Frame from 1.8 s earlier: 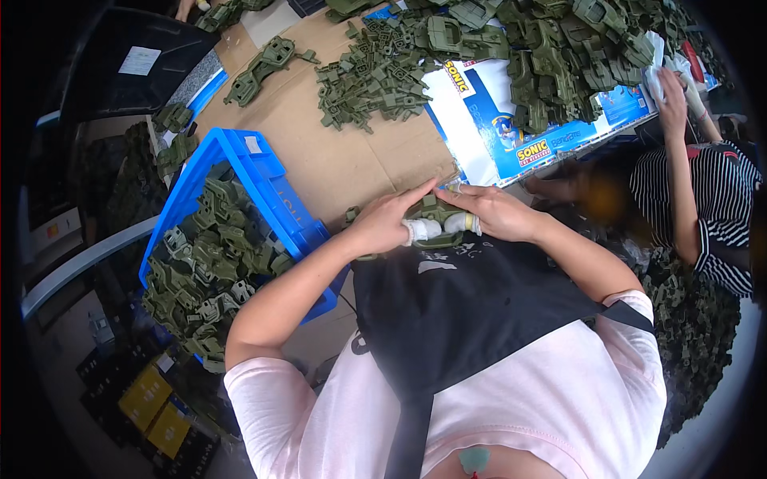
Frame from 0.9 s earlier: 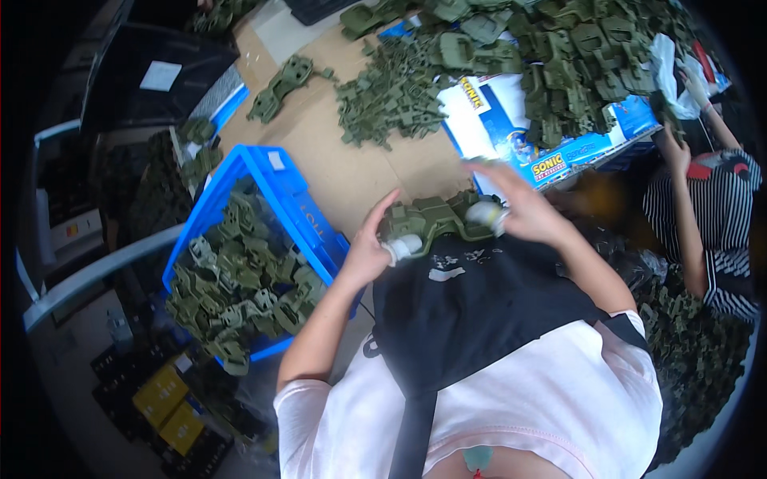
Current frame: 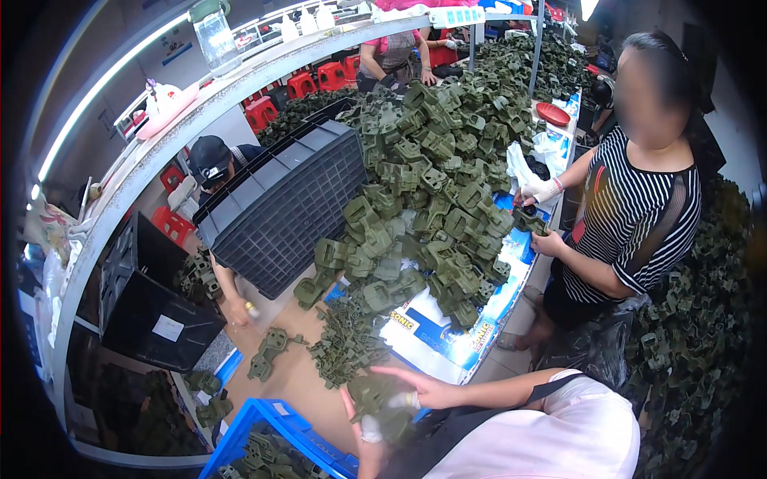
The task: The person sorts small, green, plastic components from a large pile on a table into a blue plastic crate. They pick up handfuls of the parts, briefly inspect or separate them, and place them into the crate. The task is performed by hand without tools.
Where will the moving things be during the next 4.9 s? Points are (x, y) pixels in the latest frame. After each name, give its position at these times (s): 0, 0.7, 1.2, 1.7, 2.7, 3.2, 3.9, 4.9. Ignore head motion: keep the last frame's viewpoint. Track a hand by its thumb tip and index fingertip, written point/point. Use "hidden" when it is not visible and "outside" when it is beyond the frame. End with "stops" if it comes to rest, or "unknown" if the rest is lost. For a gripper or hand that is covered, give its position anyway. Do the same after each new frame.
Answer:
green plastic toy car body: (381, 405) (400, 405) (475, 248) (469, 243) (469, 243) hidden hidden hidden
green plastic toy car shell: (393, 291) (393, 291) (393, 291) (393, 291) (375, 279) (382, 262) (381, 257) (384, 266)
heap of small green plastic parts: (348, 339) (348, 339) (348, 339) (358, 346) (376, 362) (390, 363) (396, 364) (401, 369)
left hand: (381, 416)/(343, 390) (396, 435)/(355, 404) (354, 399)/(331, 378) (343, 321)/(330, 307) (350, 305)/(347, 288) (379, 302)/(381, 284) (377, 294)/(372, 282) (375, 291)/(372, 285)
right hand: (393, 407)/(373, 368) (445, 389)/(409, 375) (477, 263)/(483, 239) (462, 292)/(446, 267) (395, 281)/(372, 265) (389, 260)/(378, 244) (390, 256)/(382, 241) (385, 259)/(375, 244)

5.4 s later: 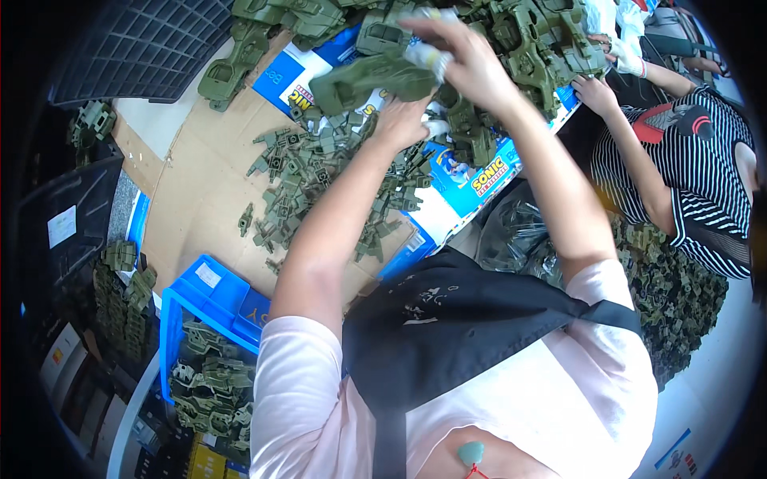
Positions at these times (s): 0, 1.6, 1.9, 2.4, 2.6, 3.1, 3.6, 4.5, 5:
green plastic toy car shell: (374, 81) (315, 235) stops
green plastic toy car chassis: hidden hidden (228, 330) (290, 311) (287, 314) (288, 328) (311, 317) (356, 330) (363, 331)
heap of small green plastic parts: (336, 180) (326, 202) stops
left hand: (423, 123)/(435, 85) (246, 343)/(219, 336) (246, 335)/(214, 345) (317, 356)/(287, 355) (325, 322)/(260, 333) (275, 344)/(291, 306) (285, 321)/(303, 286) (373, 324)/(356, 282) (379, 326)/(369, 291)
right hand: (416, 51)/(405, 22) (360, 182)/(330, 178) (407, 201)/(371, 202) (332, 332)/(295, 275) (331, 333)/(303, 284) (360, 227)/(352, 193) (442, 201)/(440, 183) (419, 289)/(389, 287) (416, 288)/(387, 290)

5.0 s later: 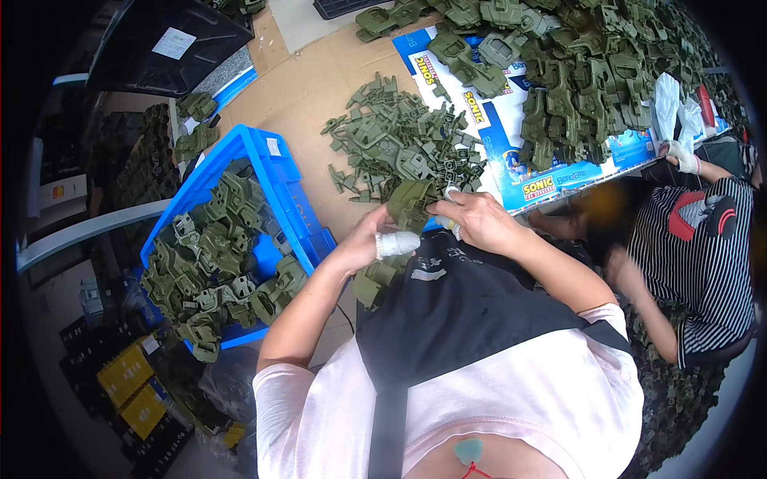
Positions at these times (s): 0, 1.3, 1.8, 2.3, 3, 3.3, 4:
green plastic toy car shell: (393, 153) (393, 153) (393, 153) (393, 153) (364, 127) (374, 135) (383, 176)
green plastic toy car chassis: (393, 239) (418, 213) (416, 227) (371, 212) (337, 158) (350, 176) (355, 167)
left hand: (412, 237)/(416, 208) (416, 178)/(429, 185) (420, 187)/(431, 192) (359, 198)/(379, 196) (355, 156)/(315, 132) (352, 168)/(336, 150) (374, 178)/(342, 150)
right hand: (457, 221)/(434, 208) (472, 241)/(452, 232) (459, 250)/(438, 246) (429, 222)/(407, 195) (396, 176)/(394, 122) (419, 191)/(411, 132) (452, 187)/(447, 147)

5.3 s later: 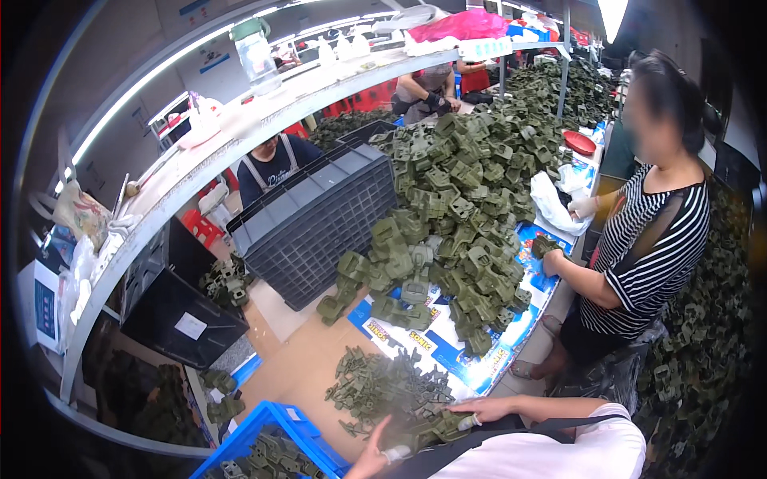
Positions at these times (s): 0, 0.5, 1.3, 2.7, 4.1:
green plastic toy car shell: (431, 431) (419, 435) (433, 418) (431, 403) hidden
green plastic toy car chassis: (429, 437) (419, 441) (431, 423) (434, 412) hidden
left hand: (406, 451)/(389, 415) (429, 456)/(384, 424) (392, 431)/(362, 410) (421, 436)/(384, 398) outside
right hand: (458, 426)/(442, 403) (424, 452)/(388, 434) (425, 419)/(395, 392) (471, 400)/(449, 378) (453, 176)/(437, 165)

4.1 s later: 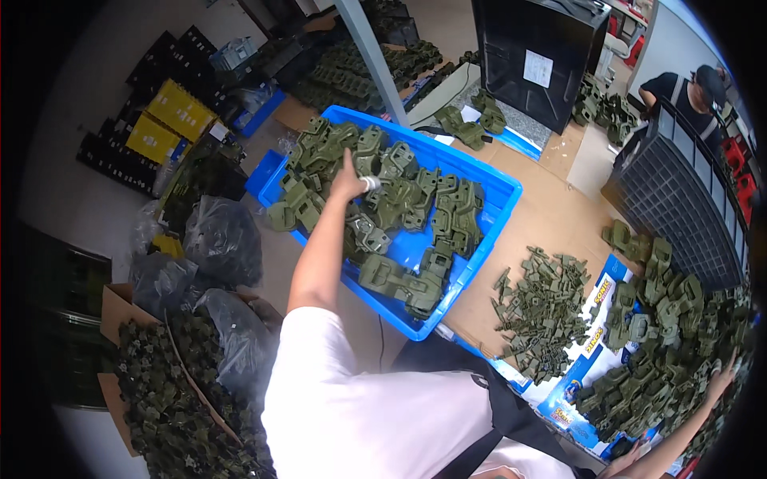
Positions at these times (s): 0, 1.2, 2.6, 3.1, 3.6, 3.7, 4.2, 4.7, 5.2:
green plastic toy car chassis: (366, 162) (524, 324) (497, 296) stops
green plastic toy car shell: hidden (564, 357) (599, 342) stops
left hand: (362, 186)/(339, 151) (503, 355)/(517, 300) (494, 359)/(509, 350) (512, 351)/(521, 348) (522, 348)/(528, 347) (523, 342)/(531, 338) (530, 354)/(542, 351) (534, 343)/(539, 343) (534, 363)/(544, 340)
right hand: (720, 356)/(732, 340) (540, 383)/(576, 358) (525, 369)/(535, 356) (515, 370)/(526, 355) (529, 390)/(544, 338) (543, 381)/(544, 333) (570, 379)/(570, 333) (487, 370)/(522, 336) (545, 361)/(582, 345)

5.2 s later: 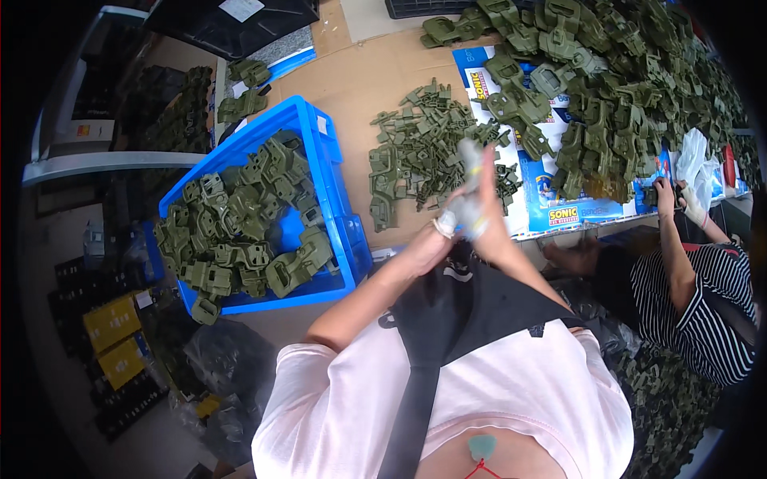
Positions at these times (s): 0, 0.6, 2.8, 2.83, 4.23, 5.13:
green plastic toy car chassis: (383, 187) (379, 172) (431, 230) (432, 232) (437, 229) (423, 231)
left hand: (463, 210)/(455, 179) (371, 170)/(348, 147) (449, 237)/(452, 205) (449, 238)/(451, 205) (443, 188)/(455, 190) (419, 209)/(421, 200)
right hand: (463, 203)/(489, 149) (525, 192)/(519, 181) (481, 217)/(472, 206) (480, 218)/(471, 207) (486, 258)/(458, 249) (451, 268)/(448, 261)

